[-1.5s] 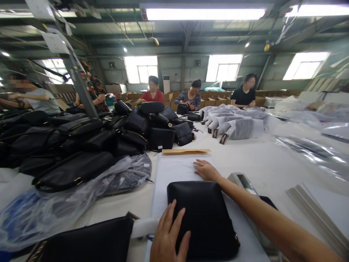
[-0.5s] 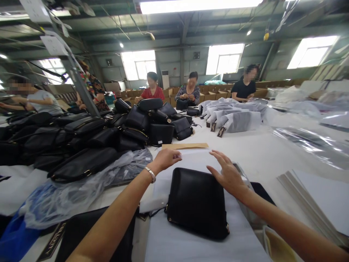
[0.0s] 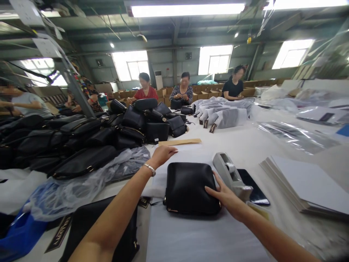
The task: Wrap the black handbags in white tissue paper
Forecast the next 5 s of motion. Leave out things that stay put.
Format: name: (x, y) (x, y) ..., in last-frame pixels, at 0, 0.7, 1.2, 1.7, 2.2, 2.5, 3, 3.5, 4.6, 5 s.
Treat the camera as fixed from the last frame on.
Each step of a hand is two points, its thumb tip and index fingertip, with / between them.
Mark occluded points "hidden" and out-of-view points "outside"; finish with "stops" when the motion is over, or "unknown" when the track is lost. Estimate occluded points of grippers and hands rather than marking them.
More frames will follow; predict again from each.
black handbag: (192, 188) (196, 205) stops
white tissue paper sheet: (185, 160) (189, 181) (193, 188) (200, 193) (197, 195) (200, 234) (205, 237) (201, 242) (203, 255) (197, 214)
left hand: (178, 152)/(177, 152) (183, 193)/(189, 189) (189, 207)/(188, 197) (198, 223)/(197, 203) (198, 223)/(197, 203) (197, 221)/(197, 202) (198, 222)/(198, 201) (197, 221)/(198, 202) (197, 214)/(195, 192) (193, 196)/(196, 190)
right hand: (207, 186)/(213, 172) (221, 195)/(207, 185) (216, 197)/(201, 192) unknown

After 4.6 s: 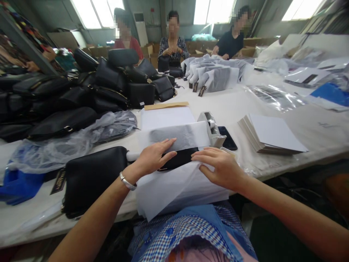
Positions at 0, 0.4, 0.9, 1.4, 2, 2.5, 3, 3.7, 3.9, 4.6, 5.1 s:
white tissue paper sheet: (177, 175) (175, 153) (176, 149) (174, 148) (175, 148) (175, 147) (179, 147) (175, 148) stops
strip of clear tape: hidden hidden hidden hidden hidden hidden hidden (221, 128) (223, 136) (228, 141) (182, 130)
left hand: (176, 153)/(176, 140) (172, 139)/(177, 138) (167, 137)/(169, 139) (150, 135)/(154, 132) (162, 135)/(164, 128) (159, 132)/(162, 125) (177, 144)/(182, 136) stops
right hand: (201, 164)/(191, 161) (190, 136)/(188, 136) (181, 142)/(182, 131) (182, 133)/(183, 133) (183, 132)/(183, 131) (183, 129)/(184, 129) (208, 125)/(209, 120) (226, 133)/(223, 134) (228, 141)/(223, 144) (237, 142)/(229, 143) (184, 132)/(189, 131)

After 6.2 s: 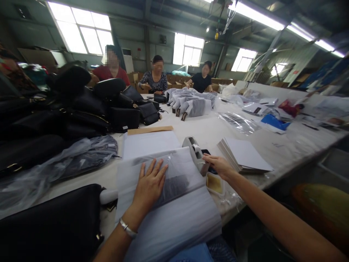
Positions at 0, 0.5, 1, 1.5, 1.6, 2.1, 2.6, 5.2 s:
black handbag: (162, 177) (162, 177) (162, 177) (162, 177) (162, 177) (162, 177) (162, 177) (212, 119)
white tissue paper sheet: (162, 177) (162, 177) (162, 177) (162, 177) (162, 177) (162, 177) (162, 177) (210, 117)
strip of clear tape: (202, 156) (207, 166) (211, 168) (146, 174) (139, 165) (138, 163) hidden hidden
left hand: (164, 176)/(168, 166) (163, 176)/(168, 166) (152, 169)/(157, 156) (140, 165)/(140, 152) (139, 165)/(137, 151) (136, 165)/(135, 150) (138, 163)/(142, 152) (123, 150)/(103, 143)
right hand: (203, 157)/(202, 159) (212, 171)/(209, 173) (220, 171)/(212, 169) (148, 176)/(150, 177) (142, 171)/(145, 172) (142, 166)/(146, 157) (164, 154)/(161, 151) (184, 127)/(182, 122)

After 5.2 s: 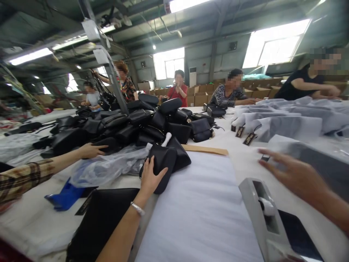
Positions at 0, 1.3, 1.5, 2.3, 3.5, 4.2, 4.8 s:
black handbag: (319, 166) (321, 174) stops
white tissue paper sheet: (314, 160) (321, 171) stops
black handbag: (160, 167) (202, 239) (211, 249) (200, 206) (200, 226) (197, 238) (200, 231)
white tissue paper sheet: (194, 207) (194, 207) (194, 207) (194, 207) (194, 207) (194, 207) (199, 179)
left hand: (165, 168)/(153, 156) (146, 215)/(170, 242) outside/(168, 244) (182, 223)/(183, 192) (199, 195)/(199, 183) (182, 209)/(175, 186) (181, 211)/(176, 189)
right hand: (244, 165)/(242, 155) (221, 224)/(203, 184) (223, 215)/(207, 190) (230, 200)/(227, 186) (246, 215)/(238, 198) (219, 215)/(229, 195) (203, 169)/(205, 166)

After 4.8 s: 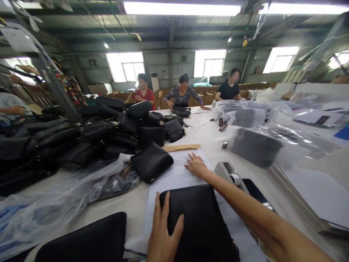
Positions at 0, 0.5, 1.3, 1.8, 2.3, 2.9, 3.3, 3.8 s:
black handbag: (197, 224) (197, 234) stops
white tissue paper sheet: (183, 177) (183, 176) (183, 172) (180, 197) (191, 199) (192, 253) (190, 254) (192, 257)
black handbag with tag: (152, 162) (152, 162) (152, 152) (154, 161) stops
left hand: (177, 214)/(166, 194) (170, 179)/(172, 175) (167, 171)/(171, 155) (166, 228)/(176, 223) (207, 259)/(205, 223) outside/(205, 245) stops

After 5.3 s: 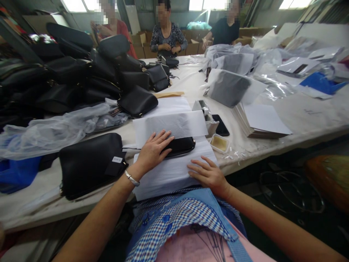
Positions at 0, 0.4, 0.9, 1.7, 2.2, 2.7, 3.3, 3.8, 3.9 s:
white tissue paper sheet: (174, 163) (174, 163) (174, 164) (174, 141) (170, 135) (170, 133) (175, 136) (173, 133) (172, 133)
left hand: (170, 149)/(174, 137) (171, 149)/(174, 137) (172, 149)/(174, 137) (163, 136)/(167, 133) (166, 128)/(164, 135) (166, 125)/(161, 132) (167, 123)/(163, 130) stops
right hand: (195, 175)/(189, 174) (194, 177)/(187, 173) (191, 172)/(188, 174) (182, 136)/(181, 126) (179, 147)/(172, 136) (185, 134)/(176, 131) (191, 179)/(188, 177) (186, 126)/(186, 112) (184, 127)/(184, 111)

